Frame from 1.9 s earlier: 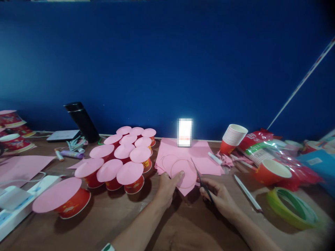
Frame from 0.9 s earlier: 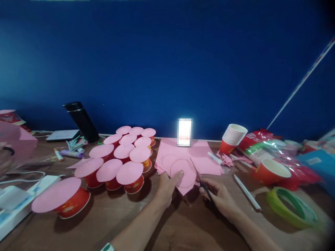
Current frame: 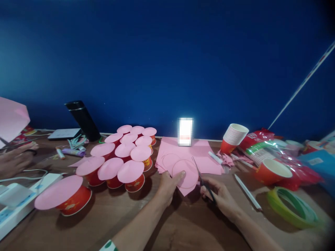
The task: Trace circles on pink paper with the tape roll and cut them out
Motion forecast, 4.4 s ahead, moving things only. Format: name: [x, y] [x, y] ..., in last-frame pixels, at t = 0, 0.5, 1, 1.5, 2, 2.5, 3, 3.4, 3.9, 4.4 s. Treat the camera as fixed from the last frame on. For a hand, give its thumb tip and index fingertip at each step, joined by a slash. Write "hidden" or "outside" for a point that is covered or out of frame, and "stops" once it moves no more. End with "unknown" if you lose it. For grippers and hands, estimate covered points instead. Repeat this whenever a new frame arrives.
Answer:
black-handled scissors: [202, 181] [201, 181] [202, 181] [202, 181] [220, 174] [220, 179] [205, 170] [206, 169] stops
right hand: [200, 187]/[195, 180] [200, 188]/[195, 180] [200, 187]/[195, 180] [200, 186]/[196, 181] [218, 178]/[222, 178] [227, 186]/[222, 178] [204, 170]/[202, 164] stops

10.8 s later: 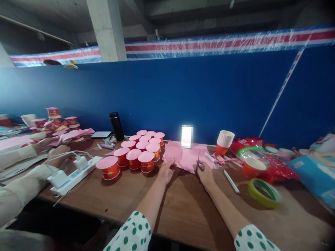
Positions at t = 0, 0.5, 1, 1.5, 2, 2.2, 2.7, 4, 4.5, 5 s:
pink paper piece with traced circle: [174, 155] [175, 155] [175, 155] [175, 155] [179, 156] [183, 156] stops
right hand: [193, 164]/[195, 161] [193, 164]/[195, 161] [193, 164]/[195, 161] [193, 164]/[195, 161] [190, 167]/[191, 163] [192, 165]/[193, 162] [192, 164]/[195, 161] [189, 164]/[190, 160] stops

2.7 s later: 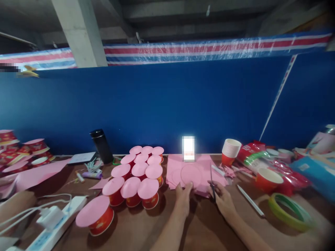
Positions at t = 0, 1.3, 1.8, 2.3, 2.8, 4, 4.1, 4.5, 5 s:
black-handled scissors: [212, 183] [207, 184] [208, 185] [206, 185] stops
right hand: [207, 189]/[208, 182] [204, 190]/[202, 182] [206, 190]/[202, 182] [205, 191]/[201, 185] stops

